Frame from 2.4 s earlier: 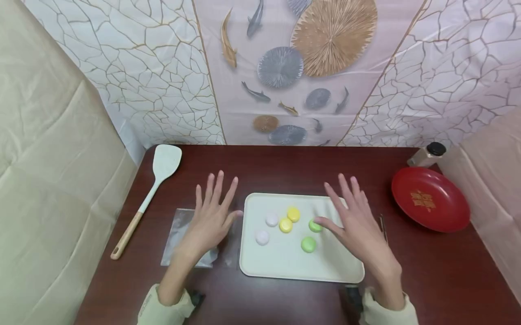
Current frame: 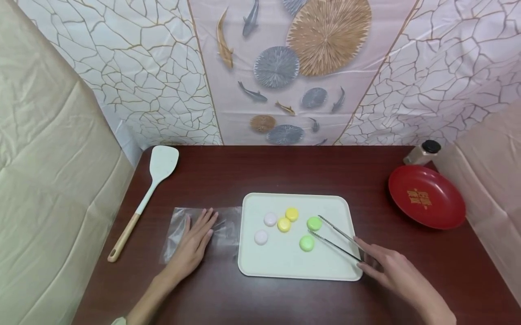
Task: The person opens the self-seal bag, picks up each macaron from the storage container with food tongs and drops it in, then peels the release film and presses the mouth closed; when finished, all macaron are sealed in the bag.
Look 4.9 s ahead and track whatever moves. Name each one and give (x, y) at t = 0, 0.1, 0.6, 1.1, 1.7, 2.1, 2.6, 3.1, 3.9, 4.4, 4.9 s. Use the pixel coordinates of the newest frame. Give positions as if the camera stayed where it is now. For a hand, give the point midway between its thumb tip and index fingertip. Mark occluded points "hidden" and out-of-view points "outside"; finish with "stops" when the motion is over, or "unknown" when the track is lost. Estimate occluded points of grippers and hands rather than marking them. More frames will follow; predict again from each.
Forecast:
metal food tongs: (346, 246) (346, 246) (334, 240) (281, 239) (249, 243) (234, 239) (227, 238) (228, 238) (331, 253) (342, 264) (339, 263)
green macaron: (314, 223) (314, 222) (298, 218) (241, 227) (210, 240) hidden hidden hidden hidden hidden hidden
right hand: (358, 254) (357, 254) (344, 246) (292, 242) (258, 242) (242, 239) (232, 238) (236, 237) (342, 259) (352, 272) (349, 270)

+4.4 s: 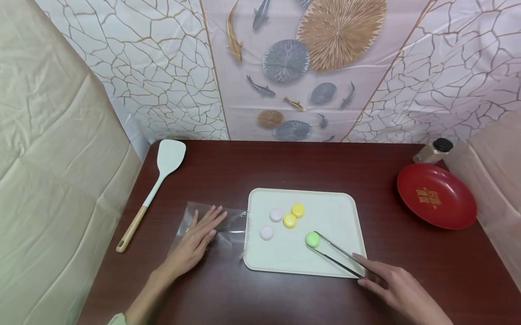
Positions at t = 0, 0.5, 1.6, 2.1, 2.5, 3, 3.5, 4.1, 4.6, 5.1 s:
metal food tongs: (348, 262) (346, 261) (286, 244) (262, 238) (249, 234) (239, 230) (238, 228) (286, 239) (328, 242) (327, 244)
green macaron: (313, 239) (310, 238) (246, 233) (223, 229) (213, 221) (202, 212) stops
right hand: (358, 270) (355, 268) (298, 247) (269, 238) (255, 233) (243, 230) (241, 226) (298, 242) (337, 247) (333, 248)

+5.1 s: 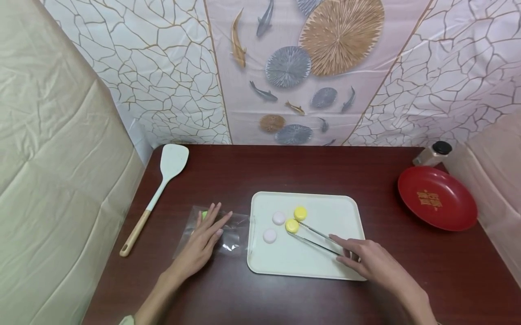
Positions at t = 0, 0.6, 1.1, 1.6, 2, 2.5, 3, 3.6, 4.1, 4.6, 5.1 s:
metal food tongs: (330, 246) (328, 250) (286, 247) (259, 242) (256, 242) (278, 243) (336, 231) (332, 236) (325, 241) (291, 247) (269, 236)
yellow macaron: (291, 226) (289, 233) (246, 235) (220, 234) (218, 238) stops
yellow macaron: (300, 213) (300, 213) (300, 213) (300, 213) (300, 213) (300, 213) (300, 213) (300, 215) (288, 219) (254, 234) (231, 223)
right hand: (336, 249) (335, 256) (294, 249) (264, 242) (258, 242) (288, 244) (344, 237) (338, 243) (332, 247) (302, 249) (274, 236)

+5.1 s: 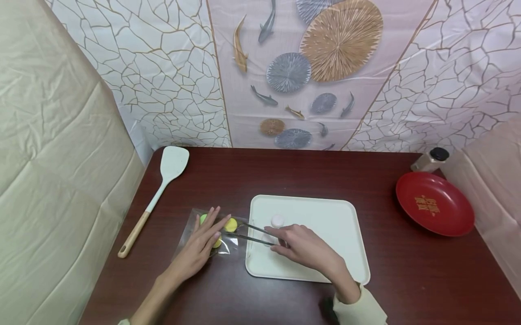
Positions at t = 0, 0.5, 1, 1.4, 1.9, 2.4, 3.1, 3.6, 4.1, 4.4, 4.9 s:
metal food tongs: (268, 238) (257, 236) (275, 242) (305, 249) (306, 255) (301, 250) (270, 252) (275, 252) (311, 240) (311, 240) (312, 244)
pale lilac macaron: (268, 239) (268, 239) (268, 239) (268, 239) (269, 239) (263, 234) (231, 241) stops
right hand: (273, 238) (261, 237) (281, 244) (312, 252) (314, 257) (309, 254) (276, 252) (281, 252) (317, 243) (318, 244) (318, 247)

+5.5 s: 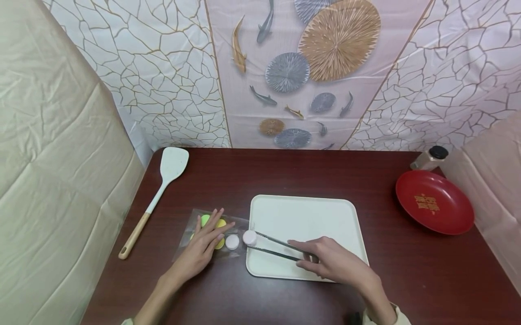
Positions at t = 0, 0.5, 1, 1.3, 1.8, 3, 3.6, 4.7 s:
metal food tongs: (287, 251) (281, 251) (287, 246) (280, 248) (270, 241) (272, 239) (399, 261) (386, 273)
pale lilac macaron: (249, 237) (242, 238) (249, 233) (241, 236) (234, 227) (235, 226) (239, 228) (233, 226)
left hand: (235, 229) (234, 227) (233, 228) (233, 227) (236, 226) (236, 225) (253, 215) (246, 218)
right hand: (296, 253) (290, 252) (294, 249) (288, 250) (277, 242) (278, 240) (399, 255) unknown

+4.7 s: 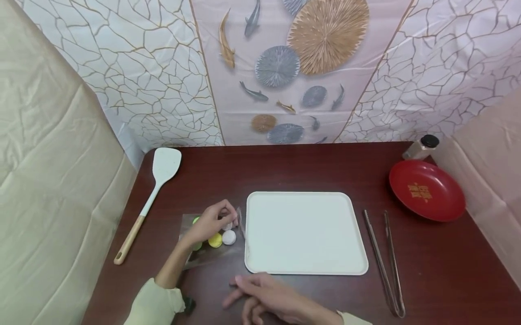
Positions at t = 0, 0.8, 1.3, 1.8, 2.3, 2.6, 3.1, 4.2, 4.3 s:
clear self-seal bag: (212, 240) (212, 254) (215, 256) (216, 254) (217, 254) (214, 253) (206, 255) (210, 261) (210, 260)
green macaron: (197, 246) (202, 266) (214, 272) (222, 255) (221, 255) (219, 255) hidden hidden hidden
green macaron: (196, 220) (195, 248) (194, 270) (206, 269) (206, 270) (204, 271) (206, 271) hidden hidden
yellow macaron: (215, 240) (213, 258) (221, 261) (228, 259) (229, 259) (227, 258) hidden hidden hidden
yellow macaron: hidden (203, 248) (207, 266) (218, 266) stops
pale lilac macaron: (229, 237) (225, 251) (231, 250) (235, 254) (237, 253) (235, 252) hidden hidden hidden
pale lilac macaron: (229, 225) (206, 237) (204, 244) (202, 262) stops
left hand: (242, 216) (214, 222) (207, 230) (194, 242) (201, 232) (203, 228) (202, 229) (203, 233) (202, 234)

